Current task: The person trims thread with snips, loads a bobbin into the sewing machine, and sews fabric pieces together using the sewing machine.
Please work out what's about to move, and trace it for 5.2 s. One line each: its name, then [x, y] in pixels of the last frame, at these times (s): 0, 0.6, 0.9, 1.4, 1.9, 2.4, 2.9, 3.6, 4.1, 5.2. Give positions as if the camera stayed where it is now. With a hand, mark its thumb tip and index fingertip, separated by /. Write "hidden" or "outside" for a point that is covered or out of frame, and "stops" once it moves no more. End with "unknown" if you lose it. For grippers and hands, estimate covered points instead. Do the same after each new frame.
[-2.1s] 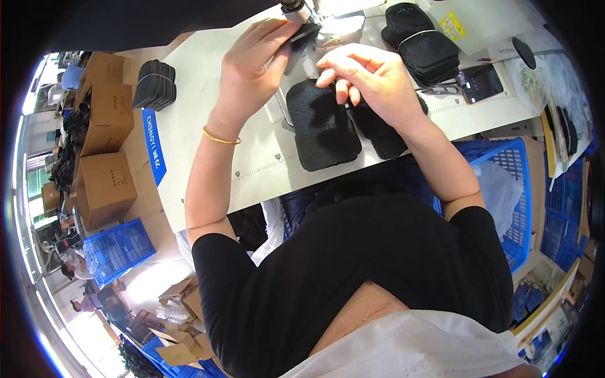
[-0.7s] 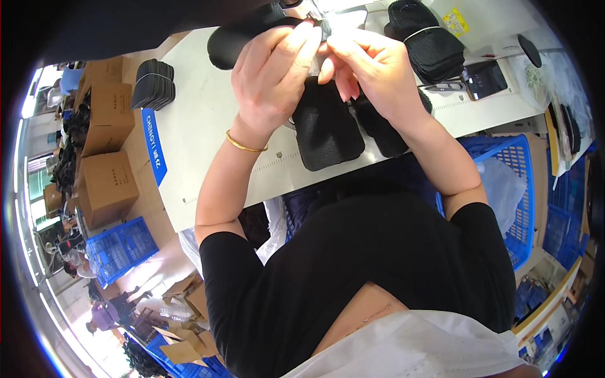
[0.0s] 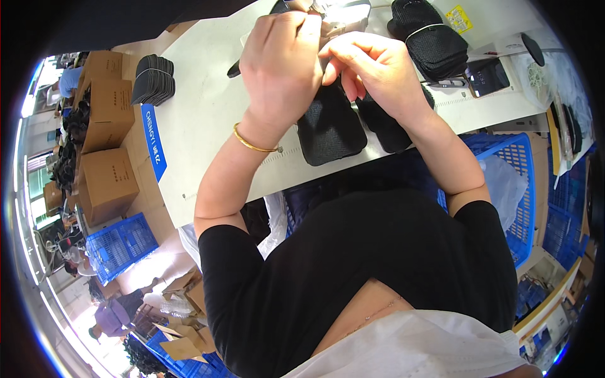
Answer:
black fabric shoe tongue piece: [274, 24] [295, 42] [305, 44] [301, 25] [294, 42] [190, 142] stops
black fabric shoe tongue piece: hidden hidden hidden hidden [323, 120] [325, 117] [304, 96] [287, 80] [296, 47] [282, 22]
black mesh fabric piece: hidden hidden hidden hidden [371, 90] [374, 90] [383, 73] [314, 55] hidden hidden
left hand: [310, 39]/[315, 22] [298, 70]/[315, 49] [318, 80]/[334, 52] [316, 53]/[325, 31] [265, 23]/[271, 12] [321, 114]/[284, 80] [307, 88]/[293, 66] [285, 69]/[271, 56] [289, 22]/[279, 14] [296, 54]/[308, 38]
right hand: [337, 50]/[325, 62] [320, 71]/[310, 78] [336, 66]/[319, 73] [335, 48]/[326, 63] [372, 97]/[389, 64] [384, 83]/[393, 72] [405, 63]/[422, 28] [356, 96]/[353, 89] [342, 59]/[339, 77] [331, 40]/[329, 63]

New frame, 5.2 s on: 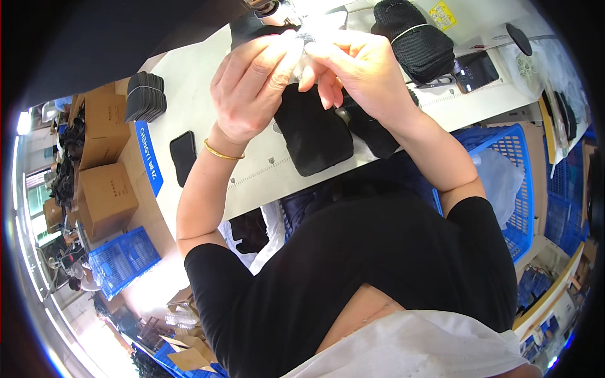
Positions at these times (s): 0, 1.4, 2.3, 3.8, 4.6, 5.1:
black fabric shoe tongue piece: [265, 34] [287, 41] [276, 62] [252, 40] [270, 50] [268, 43]
left hand: [281, 65]/[290, 49] [273, 51]/[278, 36] [309, 92]/[317, 75] [291, 51]/[297, 30] [277, 83]/[299, 62] [304, 77]/[312, 52]
right hand: [313, 50]/[312, 73] [312, 65]/[304, 72] [334, 78]/[327, 94] [325, 65]/[314, 77] [308, 82]/[298, 86] [323, 63]/[308, 67]

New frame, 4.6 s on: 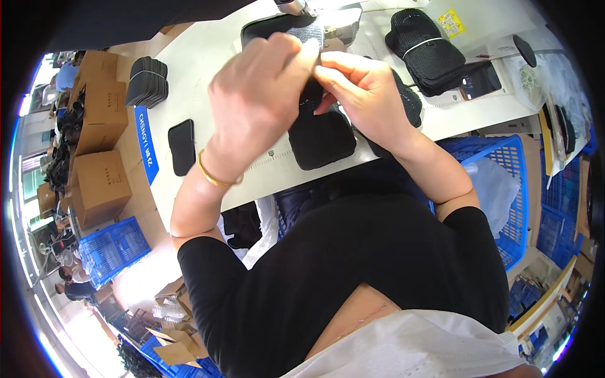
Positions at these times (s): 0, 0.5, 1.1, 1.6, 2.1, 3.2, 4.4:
black fabric shoe tongue piece: [285, 36] [291, 25] [293, 40] [223, 84] [197, 105] stops
black fabric shoe tongue piece: hidden hidden [314, 124] [314, 124] [319, 117] [290, 109] [285, 43]
black mesh fabric piece: hidden hidden [366, 95] [362, 97] [366, 99] [368, 79] hidden
left hand: [286, 71]/[311, 53] [314, 68]/[325, 44] [236, 34]/[235, 18] [204, 72]/[179, 64] [329, 122]/[283, 80] [291, 93]/[283, 73] [267, 16]/[263, 13]
right hand: [317, 73]/[306, 77] [334, 55]/[318, 59] [372, 57]/[368, 51] [373, 86]/[379, 72] [373, 85]/[373, 62] [391, 77]/[403, 66] [332, 46]/[331, 68]

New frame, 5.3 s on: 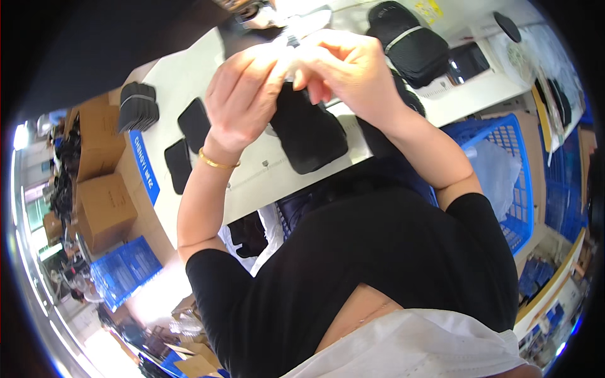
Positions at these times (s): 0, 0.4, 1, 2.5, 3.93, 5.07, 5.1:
black fabric shoe tongue piece: [257, 38] [242, 34] [239, 32] [264, 49] [221, 51] [254, 38] [252, 40]
left hand: [269, 78]/[280, 58] [273, 63]/[280, 42] [272, 52]/[277, 34] [259, 62]/[261, 40] [276, 63]/[278, 44] [242, 63]/[235, 32] [243, 63]/[236, 31]
right hand: [303, 52]/[304, 75] [306, 45]/[295, 61] [304, 53]/[295, 69] [315, 64]/[305, 72] [305, 48]/[295, 69] [302, 69]/[293, 78] [300, 71]/[291, 79]

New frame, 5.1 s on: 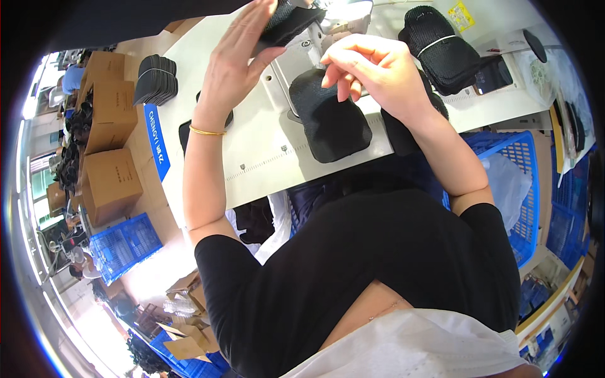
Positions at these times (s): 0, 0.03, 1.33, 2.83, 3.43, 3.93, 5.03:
black fabric shoe tongue piece: [286, 21] [285, 22] [289, 21] [221, 78] stops
black fabric shoe tongue piece: hidden hidden [338, 126] [339, 113] [347, 114] [291, 85] [305, 35]
black mesh fabric piece: hidden hidden hidden [396, 100] [390, 102] [317, 54] hidden
left hand: [271, 44]/[267, 12] [272, 45]/[269, 11] [314, 57]/[322, 34] [338, 117]/[299, 78] [345, 98]/[339, 77] [287, 69]/[276, 58] [297, 4]/outside
right hand: [336, 56]/[324, 64] [334, 57]/[322, 65] [335, 47]/[321, 62] [394, 78]/[382, 62] [351, 64]/[336, 48] [351, 95]/[344, 81] [345, 43]/[341, 65]

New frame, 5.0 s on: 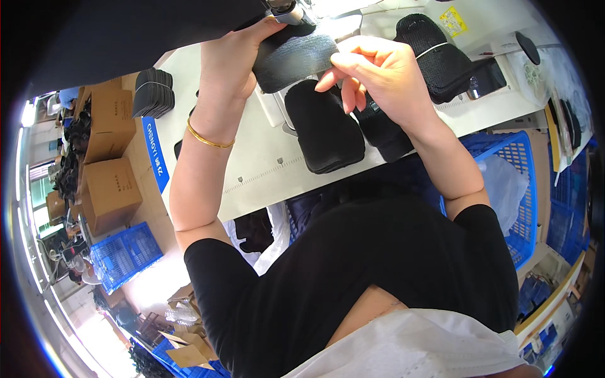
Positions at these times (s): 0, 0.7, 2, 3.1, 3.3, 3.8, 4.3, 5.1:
black fabric shoe tongue piece: [293, 57] [277, 34] [292, 49] [282, 69] [274, 64] [240, 46] [252, 45] [285, 70]
left hand: [288, 18]/[285, 3] [296, 71]/[307, 53] [280, 49]/[292, 33] [323, 99]/[333, 79] [315, 87]/[322, 67] [297, 57]/[303, 38] [293, 50]/[304, 35] [302, 116]/[317, 84]
right hand: [336, 58]/[333, 80] [327, 53]/[330, 73] [316, 70]/[311, 78] [345, 82]/[337, 99] [343, 69]/[337, 92] [332, 55]/[318, 69] [328, 62]/[314, 72] [329, 88]/[312, 95]

